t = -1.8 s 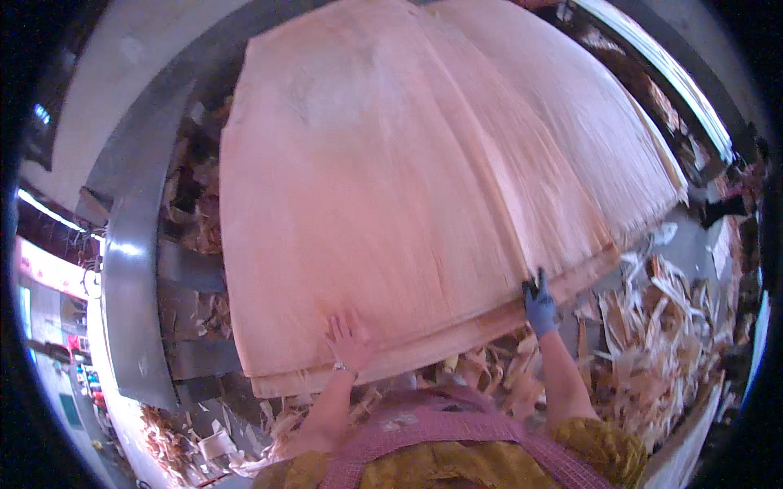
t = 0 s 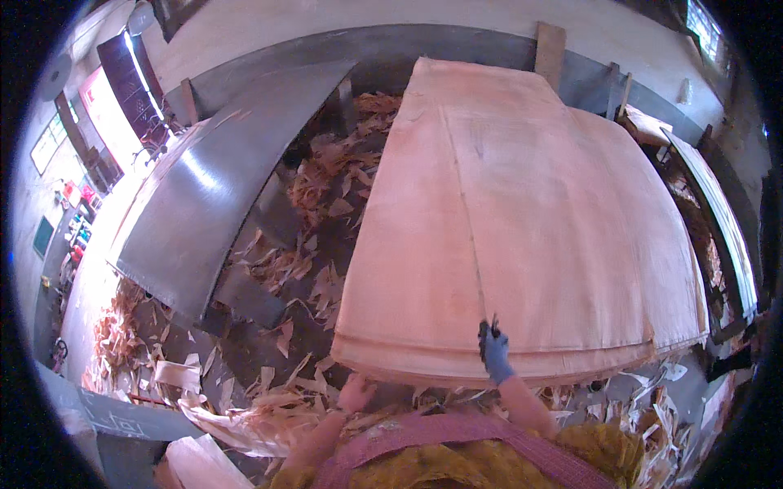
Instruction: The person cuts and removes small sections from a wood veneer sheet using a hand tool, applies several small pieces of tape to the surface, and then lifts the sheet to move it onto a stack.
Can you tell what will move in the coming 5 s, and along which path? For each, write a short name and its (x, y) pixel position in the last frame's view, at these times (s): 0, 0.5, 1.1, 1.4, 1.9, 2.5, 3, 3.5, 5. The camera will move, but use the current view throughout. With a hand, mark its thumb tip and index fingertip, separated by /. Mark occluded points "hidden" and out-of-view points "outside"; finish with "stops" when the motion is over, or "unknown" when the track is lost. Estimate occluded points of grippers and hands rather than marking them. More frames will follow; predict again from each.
long bamboo stick: (462, 196) (404, 137) (411, 143) (417, 158) (433, 148) (424, 171) (425, 158) (429, 157) (402, 170)
small knife: (494, 322) (431, 180) (421, 207) (401, 231) (389, 248) (377, 257) (376, 255) (379, 255) (357, 291)
thin veneer sliver: hidden hidden hidden hidden hidden (478, 143) (475, 134) (454, 122) (288, 239)
left hand: (374, 389)/(369, 374) (281, 403)/(277, 400) (261, 283)/(264, 282) (319, 226)/(324, 223) (401, 150)/(406, 138) (476, 157)/(490, 151) (470, 147)/(472, 146) (443, 117)/(444, 115) (284, 232)/(283, 235)
right hand: (484, 322)/(482, 335) (421, 182)/(426, 194) (413, 208)/(411, 221) (388, 232)/(394, 236) (387, 249)/(388, 254) (375, 256)/(376, 262) (375, 254)/(377, 259) (378, 254)/(381, 259) (349, 286)/(355, 296)

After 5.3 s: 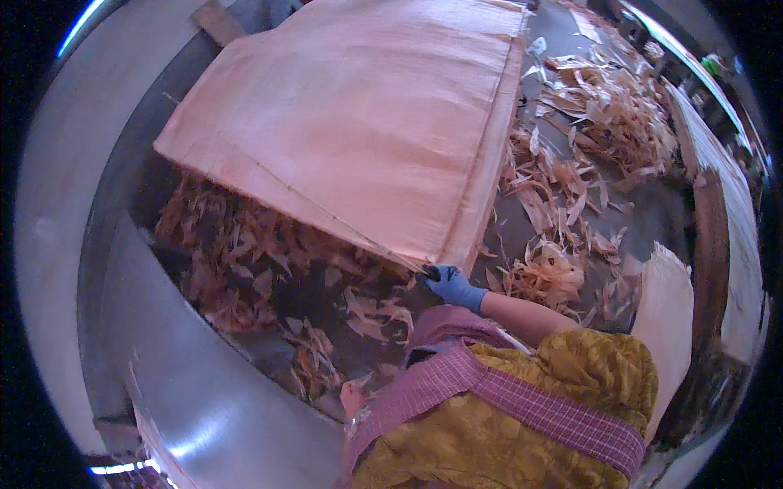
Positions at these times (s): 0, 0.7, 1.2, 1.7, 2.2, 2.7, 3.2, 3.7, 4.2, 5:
long bamboo stick: (291, 186) (334, 209) (274, 410) (275, 455) outside outside outside outside outside hidden
small knife: (428, 270) (492, 263) (413, 398) (380, 444) (346, 485) outside outside outside outside outside
thin veneer sliver: (361, 383) (414, 439) (447, 469) (465, 477) hidden hidden hidden hidden hidden hidden
left hand: (359, 384)/(359, 386) (475, 444)/(468, 445) (458, 469)/(448, 471) (471, 473)/(467, 474) (502, 482)/(504, 479) outside outside outside outside outside
right hand: (423, 278)/(428, 275) (484, 275)/(489, 271) (414, 407)/(410, 402) (401, 445)/(404, 444) (346, 488)/(355, 487) outside outside outside outside outside

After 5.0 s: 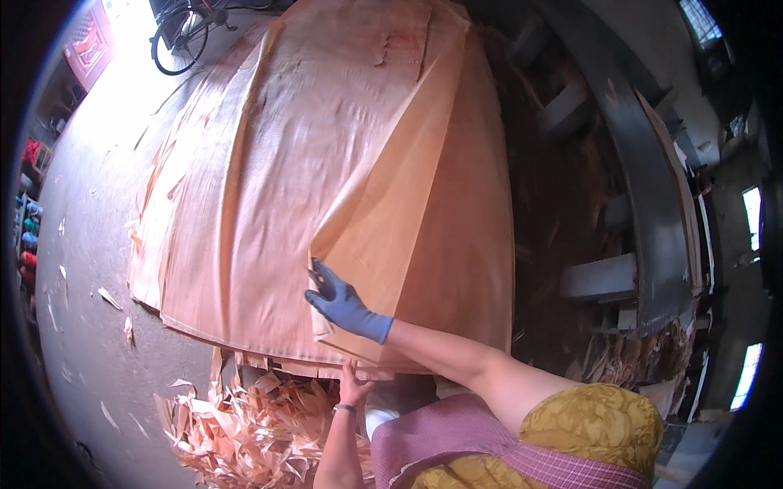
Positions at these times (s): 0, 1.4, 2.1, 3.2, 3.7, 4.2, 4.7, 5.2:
small knife: (313, 271) (607, 340) (694, 323) (688, 289) (679, 282) hidden hidden hidden
large veneer sheet with a hole: (361, 171) (458, 199) (661, 211) (671, 212) (668, 205) (677, 211) (685, 220) (685, 218)
left hand: (371, 379)/(351, 361) (383, 385)/(370, 376) (671, 314)/(665, 307) (656, 286)/(651, 281) (658, 284)/(656, 275) (660, 308)/(660, 292) stops
right hand: (309, 294)/(317, 263) (594, 354)/(592, 344) (690, 327)/(687, 320) (686, 290)/(686, 288) (679, 285)/(679, 283) (671, 314)/(669, 313) stops

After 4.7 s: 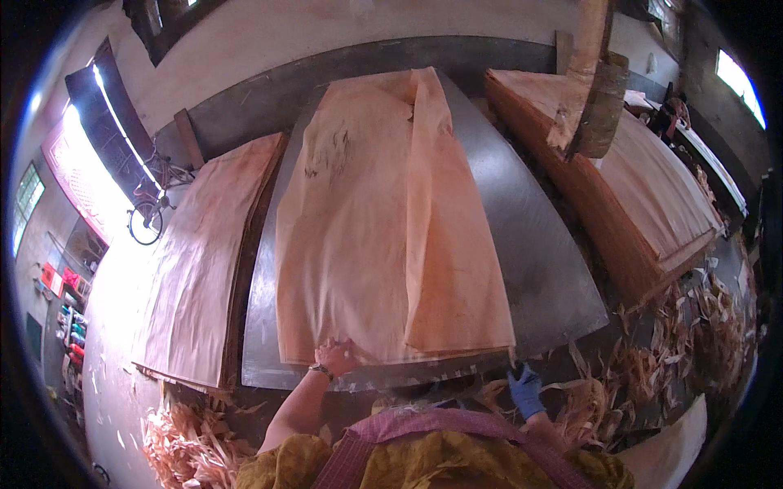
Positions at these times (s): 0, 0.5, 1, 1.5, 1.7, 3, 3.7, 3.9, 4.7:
long bamboo stick: (511, 356) (514, 352) (557, 348) (600, 337) (607, 327) (424, 207) (392, 215) (395, 222) (403, 238)
small knife: hidden hidden hidden hidden hidden (487, 320) (566, 224) (561, 236) (563, 225)
large veneer sheet with a hole: (379, 208) (401, 200) (408, 212) (431, 217) (430, 215) (455, 221) (489, 196) (480, 200) (458, 205)
left hand: (359, 362)/(350, 342) (363, 359)/(353, 341) (360, 357)/(353, 344) (348, 347)/(343, 354) (338, 352)/(343, 364) (350, 363)/(354, 366) (408, 358)/(412, 363) (415, 365)/(420, 369) (536, 246)/(517, 248)
right hand: (508, 370)/(519, 362) (506, 371)/(517, 363) (553, 367)/(558, 363) (601, 357)/(613, 349) (609, 344)/(617, 338) (480, 321)/(485, 320) (578, 230)/(578, 222) (564, 240)/(565, 232) (557, 232)/(557, 229)

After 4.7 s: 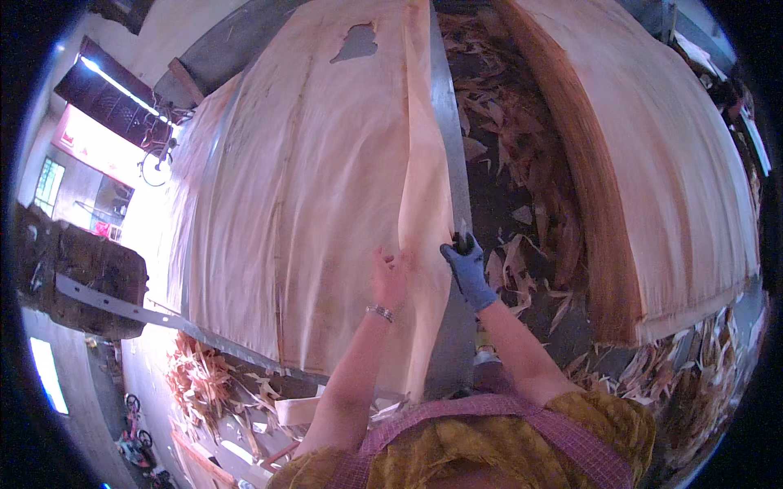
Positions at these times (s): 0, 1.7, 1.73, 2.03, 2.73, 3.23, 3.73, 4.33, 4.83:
small knife: (462, 235) (491, 308) (489, 308) (489, 303) (211, 267) (178, 264) (461, 282) (529, 274) (480, 288)
large veneer sheet with a hole: (324, 183) (333, 205) (332, 208) (363, 207) stops
white perforated tape strip: (184, 325) (184, 325) (184, 325) (184, 325) (198, 195) (311, 274) (443, 315) (538, 305) (486, 313)
left hand: (406, 258)/(383, 252) (354, 348)/(341, 335) (353, 347)/(341, 335) (293, 327)/(285, 314) (224, 307)/(232, 298) (375, 352)/(383, 339) (380, 353)/(370, 319) (509, 298)/(504, 295) (460, 368)/(427, 370)
right hand: (442, 246)/(450, 238) (479, 322)/(477, 318) (479, 321)/(477, 317) (487, 312)/(490, 304) (208, 304)/(211, 289) (184, 322)/(189, 317) (449, 323)/(443, 325) (524, 303)/(497, 282) (488, 310)/(483, 307)

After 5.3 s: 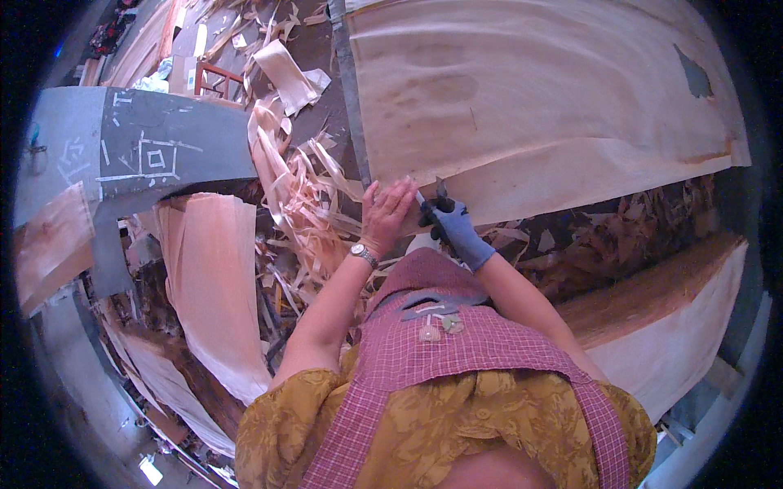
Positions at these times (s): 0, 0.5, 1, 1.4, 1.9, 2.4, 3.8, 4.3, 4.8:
small knife: (442, 193) (539, 175) (547, 183) (619, 232) (628, 155) (633, 150) (732, 213) (742, 205) (746, 188)
white perforated tape strip: (426, 214) (518, 183) (514, 230) (597, 242) (609, 202) hidden (729, 203) (740, 196) (742, 188)
small white tape piece: hidden (522, 171) (534, 157) (530, 150) (530, 150) (530, 150) hidden hidden hidden
small white tape piece: hidden hidden hidden (608, 213) (615, 147) hidden hidden hidden hidden
narrow veneer strip: hidden hidden (716, 157) (716, 157) (716, 157) (716, 157) (716, 157) (722, 168) (720, 180)
left hand: (407, 208)/(414, 187) (430, 196)/(438, 171) (513, 186)/(534, 161) (591, 202)/(609, 171) (612, 180)/(624, 150) (612, 165)/(623, 149) (723, 164)/(721, 152) (729, 186)/(731, 178) (726, 183)/(725, 177)
right hand: (425, 202)/(423, 207) (522, 179)/(517, 179) (529, 184)/(526, 185) (611, 227)/(611, 221) (621, 155)/(615, 156) (633, 161)/(633, 162) (731, 209)/(727, 207) (741, 200)/(738, 200) (746, 193)/(742, 189)

